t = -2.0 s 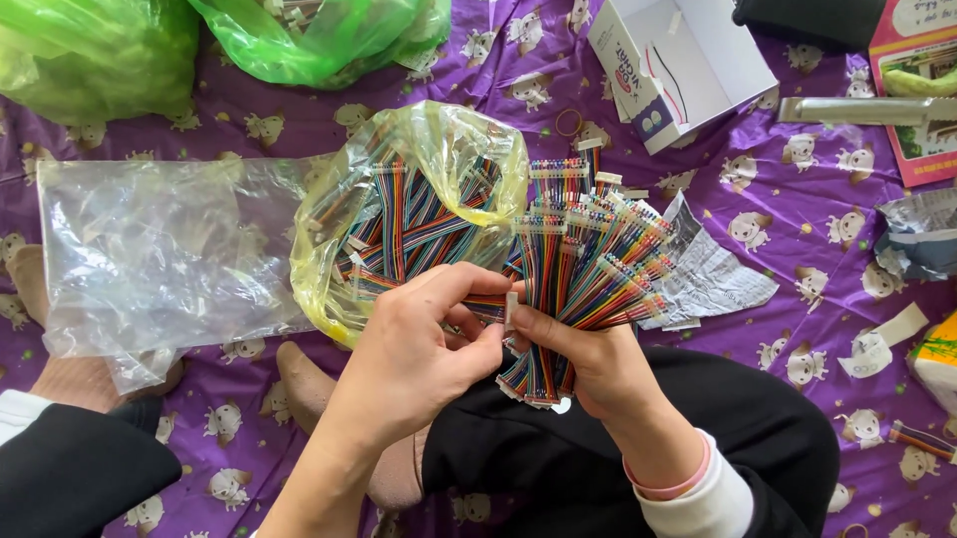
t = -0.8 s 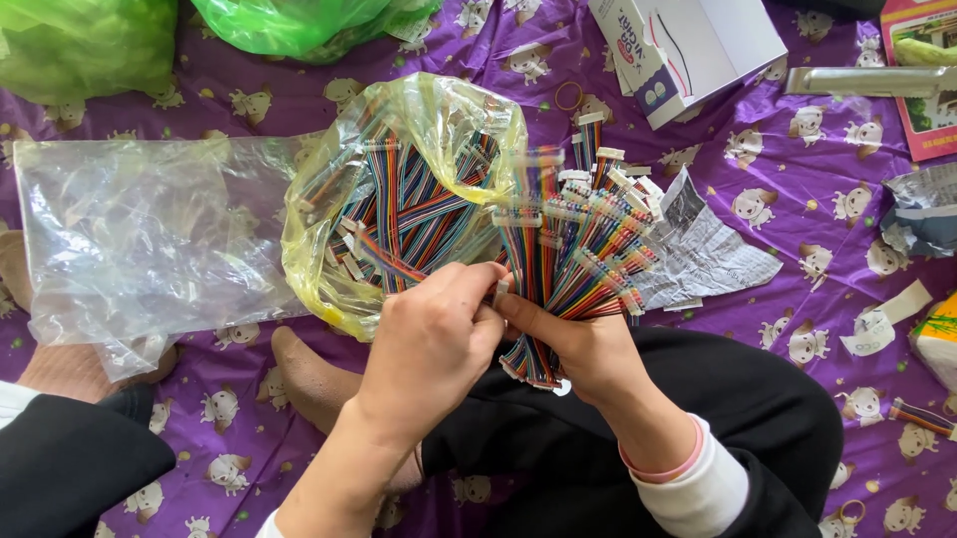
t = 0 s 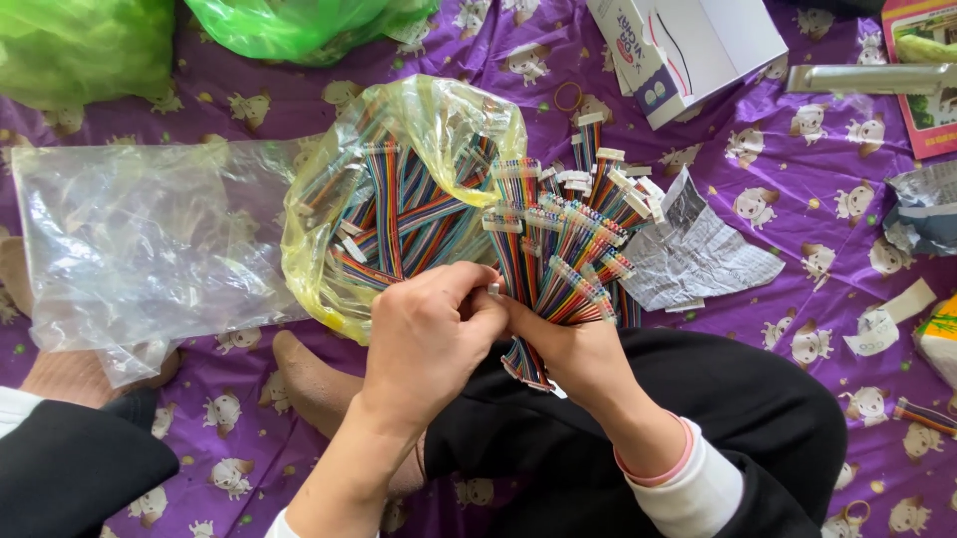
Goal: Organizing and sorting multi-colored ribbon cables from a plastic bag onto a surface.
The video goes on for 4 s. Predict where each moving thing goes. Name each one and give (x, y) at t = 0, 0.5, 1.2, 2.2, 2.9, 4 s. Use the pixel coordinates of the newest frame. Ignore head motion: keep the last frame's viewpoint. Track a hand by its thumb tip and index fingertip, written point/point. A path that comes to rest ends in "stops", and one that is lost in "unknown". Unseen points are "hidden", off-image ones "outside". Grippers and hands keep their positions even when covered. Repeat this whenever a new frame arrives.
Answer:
fanned bunch of rainbow ribbon cables: (556, 272) (548, 229) (693, 143) (781, 245) stops
small clear zip bag of red pieces: hidden outside outside outside (612, 61) (415, 325)
single rainbow ribbon cable with white connectors: (377, 276) (364, 241) hidden (585, 224) hidden hidden
left hand: (487, 291)/(498, 290) (459, 252)/(483, 241) (472, 232)/(475, 227) (541, 2)/outside (568, 98)/(532, 33) (442, 320)/(462, 266)
right hand: (500, 303)/(500, 298) (484, 260)/(489, 252) (636, 191)/(631, 169) (636, 156)/(612, 141) (576, 151)/(557, 169) (468, 290)/(463, 324)

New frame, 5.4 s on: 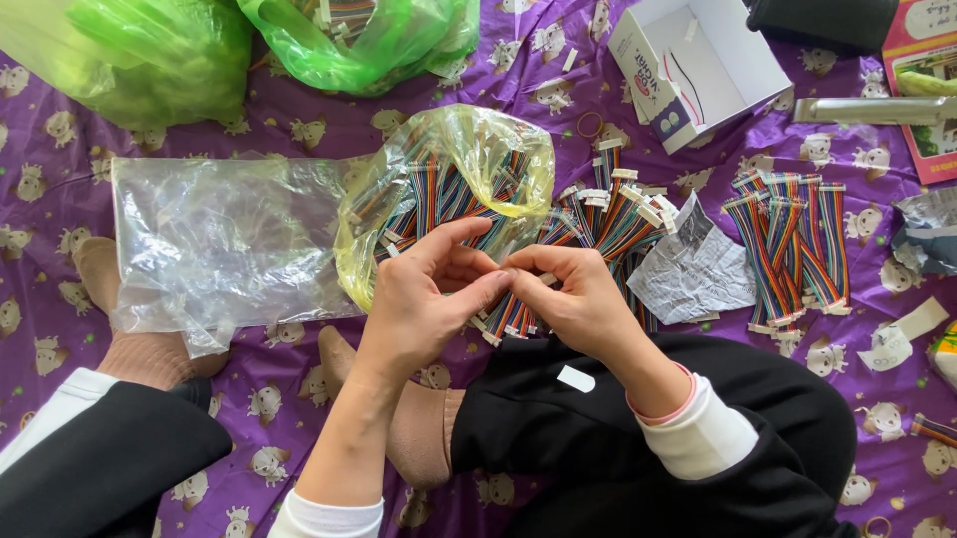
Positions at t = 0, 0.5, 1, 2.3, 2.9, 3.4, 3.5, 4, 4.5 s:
small clear zip bag of red pieces: (505, 251) (508, 254) (517, 254) (517, 264) (507, 271) (494, 300) (483, 329) (481, 364) (481, 364)
left hand: (504, 284)/(492, 230) (489, 280)/(498, 231) (493, 276)/(494, 248) (515, 296)/(529, 285) (511, 290)/(504, 264) (496, 309)/(497, 288) (472, 334)/(476, 319) (393, 342)/(398, 339) (403, 363)/(413, 361)
right hand: (514, 275)/(502, 285) (513, 277)/(503, 288) (511, 273)/(507, 295) (528, 304)/(533, 330) (558, 260)/(551, 257) (529, 300)/(529, 308) (518, 335)/(516, 343) (468, 305)/(477, 258) (519, 292)/(529, 287)

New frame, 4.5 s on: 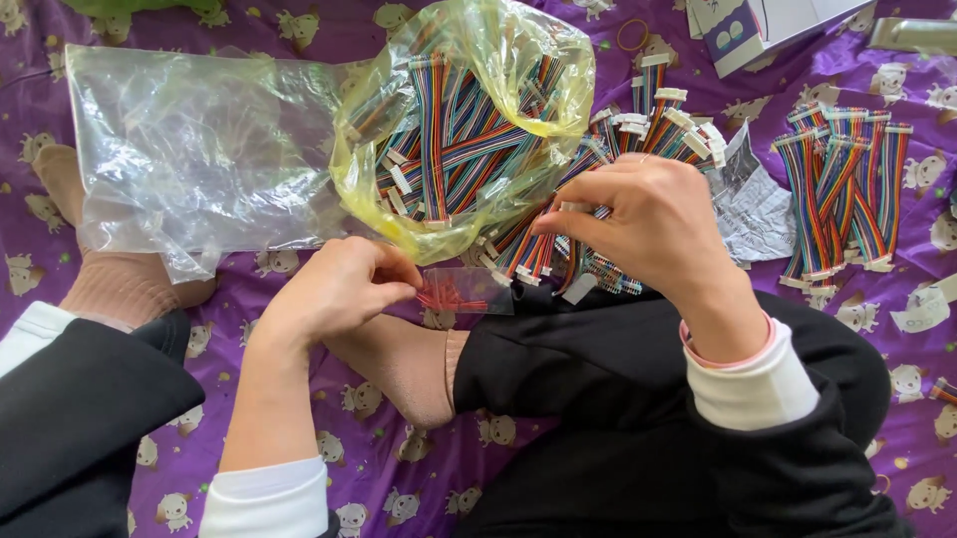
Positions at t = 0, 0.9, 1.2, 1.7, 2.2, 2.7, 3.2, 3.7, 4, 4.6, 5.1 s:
single rainbow ribbon cable with white connectors: hidden (487, 255) (506, 237) (500, 246) (501, 241) (487, 252) (483, 250) (545, 210) hidden hidden hidden
small stack of rainbow ribbon cables with white connectors: hidden hidden hidden hidden hidden hidden hidden hidden (531, 236) (542, 235) (551, 241)
left hand: (406, 292)/(417, 290) (537, 257)/(541, 199) (524, 259)/(537, 206) (530, 265)/(545, 214) (535, 260)/(539, 200) (441, 179)/(461, 173) (468, 144)/(501, 118) (525, 222)/(537, 201) (533, 241)/(547, 218) (529, 254)/(559, 229) (547, 257)/(568, 251)
right hand: (549, 216)/(561, 210) (547, 227)/(536, 241) (557, 235)/(546, 179) (553, 240)/(545, 252) (549, 238)/(536, 253) (551, 212)/(547, 237) (553, 214)/(545, 233) (562, 217)/(547, 223) (555, 244)/(536, 244) (586, 229)/(562, 239) (591, 234)/(565, 245)

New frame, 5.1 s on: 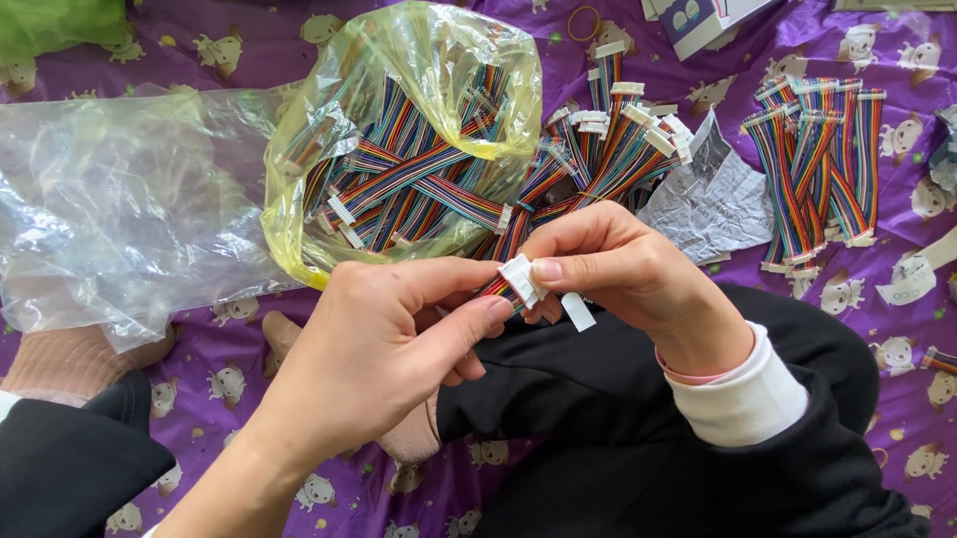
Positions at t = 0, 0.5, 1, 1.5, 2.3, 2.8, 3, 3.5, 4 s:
small stack of rainbow ribbon cables with white connectors: (501, 287) (505, 284) (435, 204) (346, 196) (429, 249) (477, 283) (449, 256) (482, 272) (310, 220)
left hand: (494, 313)/(519, 300) (504, 314)/(506, 318) (424, 222)/(444, 211) (359, 221)/(341, 193) (438, 253)/(464, 233) (471, 283)/(506, 257) (493, 301)/(502, 232) (520, 289)/(474, 275) (328, 182)/(365, 162)
right hand: (546, 271)/(521, 284) (547, 268)/(527, 284) (513, 238)/(503, 265) (494, 218)/(467, 207) (509, 211)/(493, 213) (502, 234)/(509, 209) (514, 217)/(499, 199) (566, 229)/(545, 232) (510, 222)/(475, 186)

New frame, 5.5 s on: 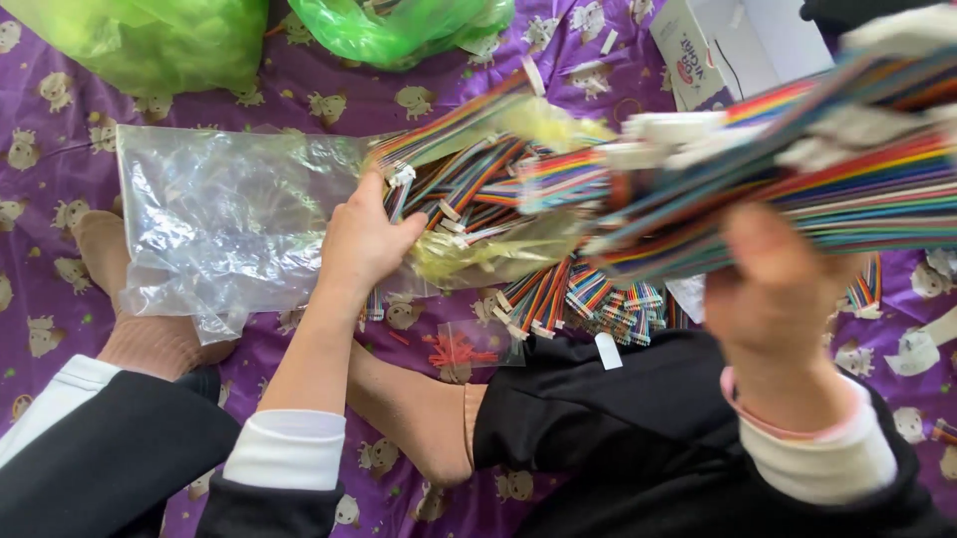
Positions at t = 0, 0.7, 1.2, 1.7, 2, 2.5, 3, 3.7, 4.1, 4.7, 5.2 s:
small stack of rainbow ribbon cables with white connectors: (389, 202) (519, 239) (508, 253) (528, 273) (544, 278) (525, 287) (572, 318) (578, 318) (557, 297) (548, 291) (483, 263)
large handful of rainbow ribbon cables: (763, 179) (624, 256) (597, 247) stops
left hand: (417, 221)/(384, 174) (558, 248)/(554, 245) (535, 253)/(506, 250) (552, 277)/(542, 273) (566, 280)/(559, 275) (573, 285)/(566, 288) (561, 321)/(563, 306) (547, 329)/(575, 265) (591, 289)/(575, 272) (600, 282)/(572, 246) (501, 240)/(515, 224)
right hand: (760, 220)/(762, 161) (575, 264)/(622, 240) (550, 269)/(568, 250) (558, 259)/(559, 255) (570, 254)/(570, 253) (614, 246)/(613, 244) (597, 279)/(588, 248) (593, 287)/(573, 248) (597, 273)/(568, 264) (609, 252)/(578, 252) (594, 261)/(592, 240)

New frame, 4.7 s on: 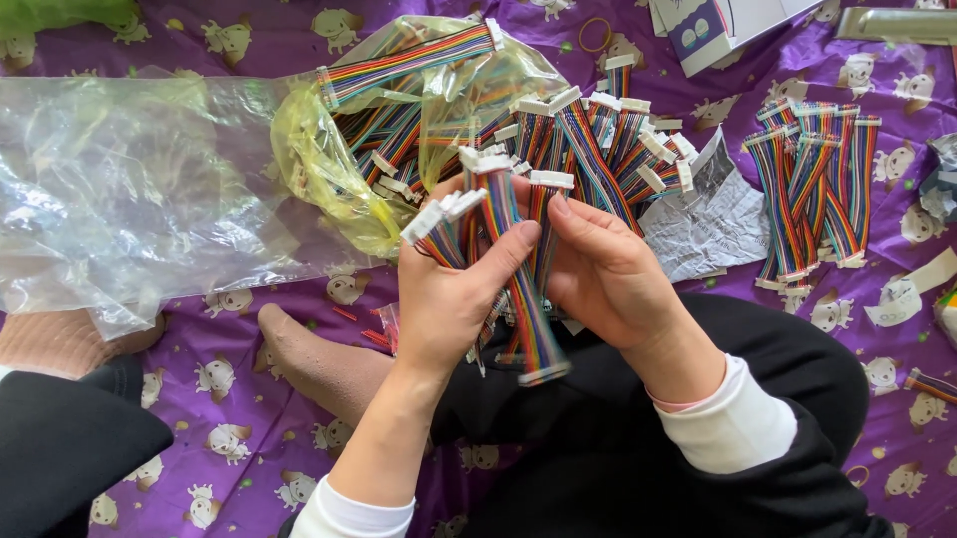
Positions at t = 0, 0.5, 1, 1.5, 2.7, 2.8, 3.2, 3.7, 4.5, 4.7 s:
small stack of rainbow ribbon cables with white connectors: (481, 247) (395, 218) (412, 237) (428, 230) (365, 230) (378, 227) (442, 247) (430, 237) (396, 234) (422, 232)
left hand: (543, 231)/(509, 188) (412, 187)/(434, 164) (456, 215)/(452, 217) (476, 212)/(469, 231) (416, 198)/(409, 203) (425, 203)/(419, 206) (491, 231)/(483, 226) (483, 249)/(465, 220) (438, 210)/(435, 213) (472, 218)/(458, 211)
right hand: (556, 192)/(520, 195) (544, 203)/(542, 177) (498, 216)/(523, 212) (518, 234)/(527, 228) (486, 218)/(504, 205) (477, 216)/(498, 205) (509, 227)/(516, 211) (531, 199)/(554, 196) (522, 216)/(530, 208) (502, 232)/(504, 229)

